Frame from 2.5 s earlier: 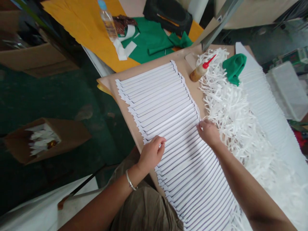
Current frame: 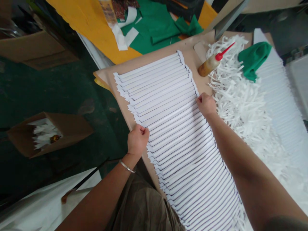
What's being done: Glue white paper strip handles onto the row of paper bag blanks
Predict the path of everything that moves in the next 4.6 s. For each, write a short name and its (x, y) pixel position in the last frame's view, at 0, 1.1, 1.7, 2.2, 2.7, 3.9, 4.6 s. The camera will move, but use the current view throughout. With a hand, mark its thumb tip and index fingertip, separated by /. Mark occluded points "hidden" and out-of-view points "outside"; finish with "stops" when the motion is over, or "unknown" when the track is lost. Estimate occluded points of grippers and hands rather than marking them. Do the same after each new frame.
white paper strip: hidden (211, 115) (173, 127) (171, 112) (171, 110) (167, 111) hidden
left hand: (146, 129)/(144, 132) (167, 143)/(170, 141) (151, 134)/(148, 139) (144, 125)/(143, 130) (144, 124)/(143, 128) (141, 132)/(139, 131) (143, 125)/(145, 124)
right hand: (200, 100)/(200, 99) (205, 115)/(204, 116) (196, 120)/(196, 122) (197, 99)/(199, 101) (197, 96)/(198, 98) (223, 96)/(223, 95) (230, 103)/(227, 103)

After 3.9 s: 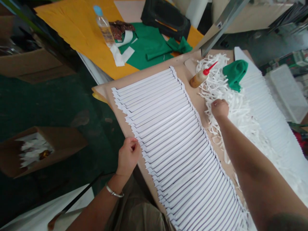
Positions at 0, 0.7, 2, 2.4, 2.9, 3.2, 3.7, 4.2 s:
white paper strip: hidden (226, 112) (163, 121) (165, 115) (165, 114) (165, 113) (164, 113) (159, 115)
left hand: (138, 143)/(137, 142) (140, 136)/(142, 135) (139, 132)/(138, 137) (140, 131)/(139, 134) (140, 129)/(139, 133) (140, 129)/(138, 133) (139, 129)/(136, 133) (136, 132)/(136, 131)
right hand: (213, 104)/(214, 103) (220, 111)/(218, 111) (187, 114)/(188, 116) (189, 105)/(191, 106) (188, 102)/(189, 103) (188, 102)/(189, 103) (190, 102)/(191, 101) (205, 123)/(203, 123)

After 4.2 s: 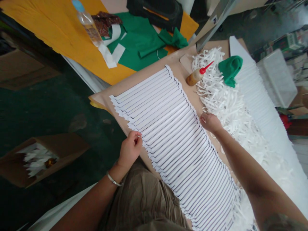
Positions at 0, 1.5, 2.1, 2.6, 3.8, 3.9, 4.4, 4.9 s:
white paper strip: hidden (163, 121) (163, 115) (163, 114) (159, 114) hidden hidden hidden
white paper strip: hidden hidden hidden hidden hidden (201, 114) (164, 137) (157, 131)
left hand: (141, 138)/(141, 136) (141, 133)/(141, 136) (141, 131)/(142, 135) (142, 131)/(141, 134) (137, 138)/(136, 135) (141, 138)/(140, 135) (165, 136)/(164, 141) (142, 138)/(142, 141)
right hand: (203, 121)/(201, 120) (184, 109)/(185, 111) (184, 101)/(185, 102) (185, 99)/(185, 99) (205, 111)/(203, 108) (203, 110)/(202, 110) (166, 138)/(162, 136) (171, 128)/(174, 130)

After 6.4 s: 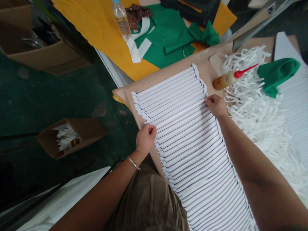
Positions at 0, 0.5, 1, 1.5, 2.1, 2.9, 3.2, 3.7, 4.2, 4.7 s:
white paper strip: hidden hidden hidden (185, 137) (177, 122) (178, 110) (178, 109) (177, 109) (175, 111) hidden
left hand: (155, 128)/(154, 131) (154, 128)/(153, 131) (149, 132)/(147, 130) (175, 140)/(178, 140) (152, 131)/(151, 135) (152, 124)/(151, 128) (152, 124)/(151, 128) (152, 124)/(151, 128) (146, 128)/(144, 126) (172, 134)/(174, 131)
right hand: (206, 100)/(207, 101) (205, 100)/(206, 101) (225, 116)/(221, 114) (190, 138)/(189, 139) (202, 115)/(202, 116) unknown

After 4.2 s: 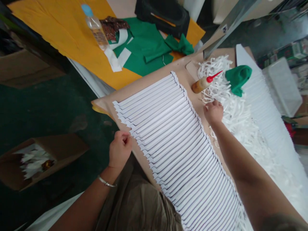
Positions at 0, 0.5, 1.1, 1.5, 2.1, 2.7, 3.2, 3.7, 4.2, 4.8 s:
white paper strip: hidden (191, 126) (161, 124) (162, 114) (161, 111) (160, 111) (158, 112) hidden hidden hidden
white paper strip: hidden hidden hidden hidden hidden hidden hidden (187, 107) (155, 136) (154, 115)
left hand: (132, 137)/(129, 136) (157, 140)/(160, 136) (138, 135)/(137, 141) (137, 130)/(138, 133) (137, 128)/(137, 131) (137, 128)/(136, 131) (131, 133)/(128, 131) (143, 137)/(144, 135) (155, 137)/(153, 142) (131, 128)/(132, 131)
right hand: (204, 107)/(204, 107) (180, 132)/(179, 133) (184, 114)/(185, 115) (185, 100)/(186, 100) (183, 96)/(184, 97) (183, 96)/(184, 96) (198, 101)/(198, 99) (186, 109)/(184, 109) (155, 138)/(158, 137) (177, 105)/(179, 107)

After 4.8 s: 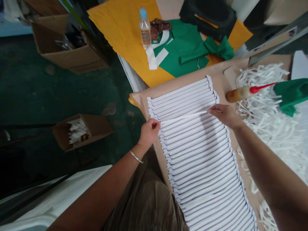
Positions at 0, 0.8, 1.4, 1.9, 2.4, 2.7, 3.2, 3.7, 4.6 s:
white paper strip: (184, 117) (190, 110) (188, 110) (187, 110) (185, 110) hidden hidden hidden hidden
white paper strip: hidden hidden hidden hidden (243, 122) (232, 132) (172, 139) (181, 126) (187, 108)
small tangle of white paper strips: hidden hidden hidden hidden hidden (246, 140) (219, 143) stops
left hand: (159, 124)/(159, 127) (161, 120)/(161, 123) (161, 120)/(160, 123) (160, 120)/(157, 118) (176, 128)/(175, 126) (205, 129)/(203, 134) (169, 138)/(162, 140) (155, 128)/(153, 132) (160, 118)/(159, 121)
right hand: (208, 111)/(209, 113) (216, 101)/(216, 102) (214, 99)/(215, 100) (215, 100)/(215, 99) (242, 118)/(241, 119) (216, 133)/(211, 131) (176, 140)/(171, 141) (207, 125)/(207, 128) (211, 101)/(212, 102)

